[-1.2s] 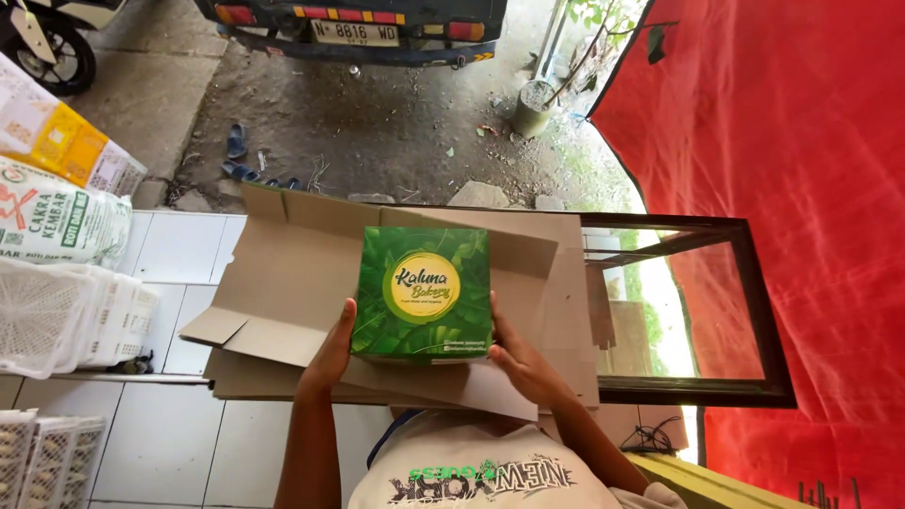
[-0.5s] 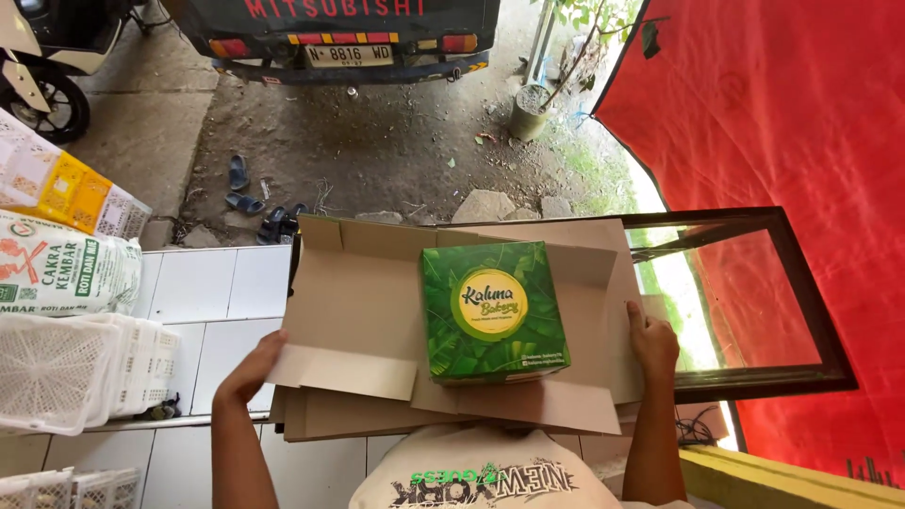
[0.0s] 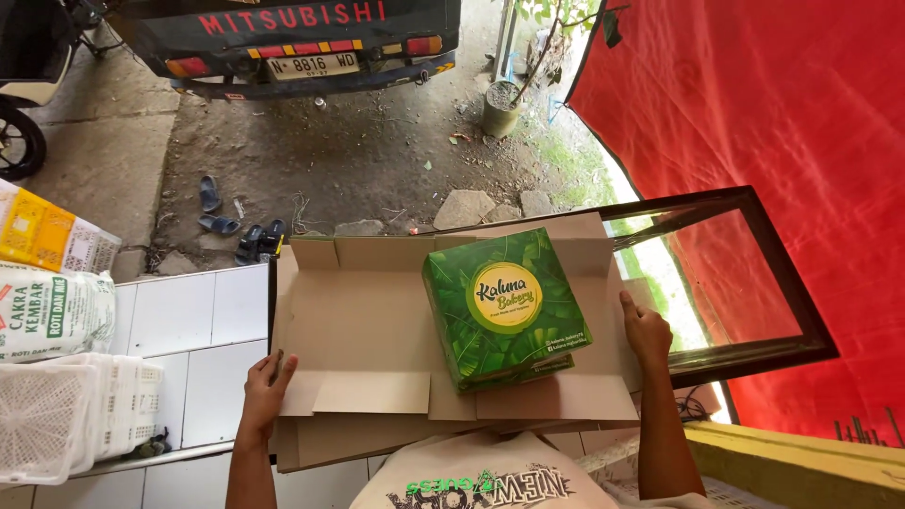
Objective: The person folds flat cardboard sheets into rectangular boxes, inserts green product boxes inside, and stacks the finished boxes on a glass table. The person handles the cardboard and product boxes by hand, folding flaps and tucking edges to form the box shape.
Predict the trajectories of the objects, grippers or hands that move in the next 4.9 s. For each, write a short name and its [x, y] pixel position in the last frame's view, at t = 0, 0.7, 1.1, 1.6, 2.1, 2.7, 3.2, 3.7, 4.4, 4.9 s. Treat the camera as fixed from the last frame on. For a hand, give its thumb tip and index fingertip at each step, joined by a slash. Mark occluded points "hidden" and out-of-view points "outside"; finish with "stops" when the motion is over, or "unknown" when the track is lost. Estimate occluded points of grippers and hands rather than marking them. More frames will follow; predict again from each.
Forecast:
stacked green Kaluna Bakery boxes: [505, 307] [507, 309] [551, 304] [622, 289] [694, 270] [697, 266] [699, 247] [467, 292] [312, 293] [285, 282]
stack of flat cardboard sheets: [452, 344] [460, 346] [498, 342] [563, 330] [625, 314] stops
creased cardboard sheet with flaps: [450, 327] [458, 330] [496, 328] [558, 314] [625, 303] [627, 292] stops
left hand: [293, 355]/[281, 354] [295, 363]/[287, 366] [337, 363]/[324, 361] [414, 351]/[392, 348] [484, 337]/[460, 337] [589, 304]/[541, 273] [687, 301]/[634, 253] [401, 393]/[379, 317] [227, 327]/[249, 293] [203, 319]/[228, 286]
right hand: [622, 292]/[631, 329] [621, 286]/[633, 313] [659, 275]/[656, 300] [728, 263]/[705, 273] [793, 248]/[767, 262] [862, 241]/[829, 225] [818, 271]/[754, 259] [558, 321]/[518, 307] [367, 294]/[361, 290] [345, 279]/[339, 267]

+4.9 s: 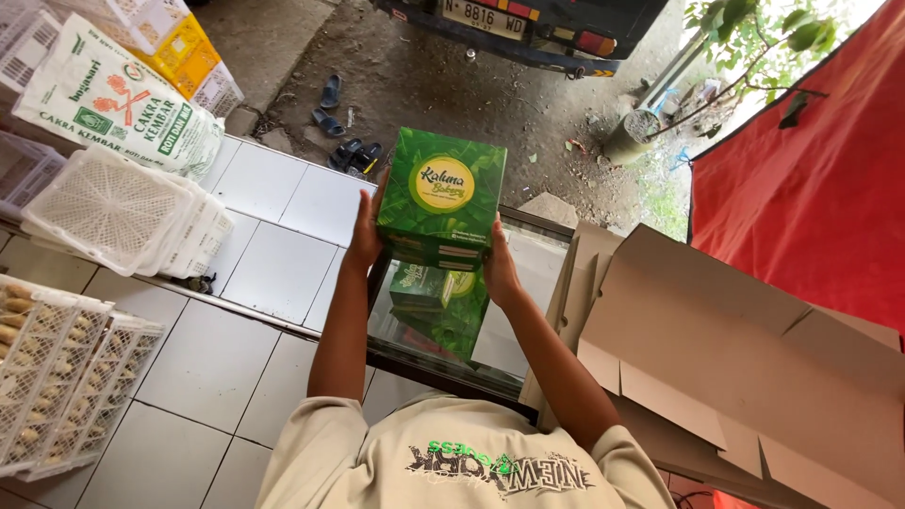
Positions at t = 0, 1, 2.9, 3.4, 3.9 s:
creased cardboard sheet with flaps: [742, 365] [742, 365] [742, 365] [719, 388] [724, 359]
left hand: [364, 190]/[392, 172] [592, 419]/[616, 401] [697, 471]/[705, 429] [669, 428]/[675, 421] [654, 377]/[669, 374]
right hand: [499, 224]/[488, 209] [749, 369]/[697, 349] unknown

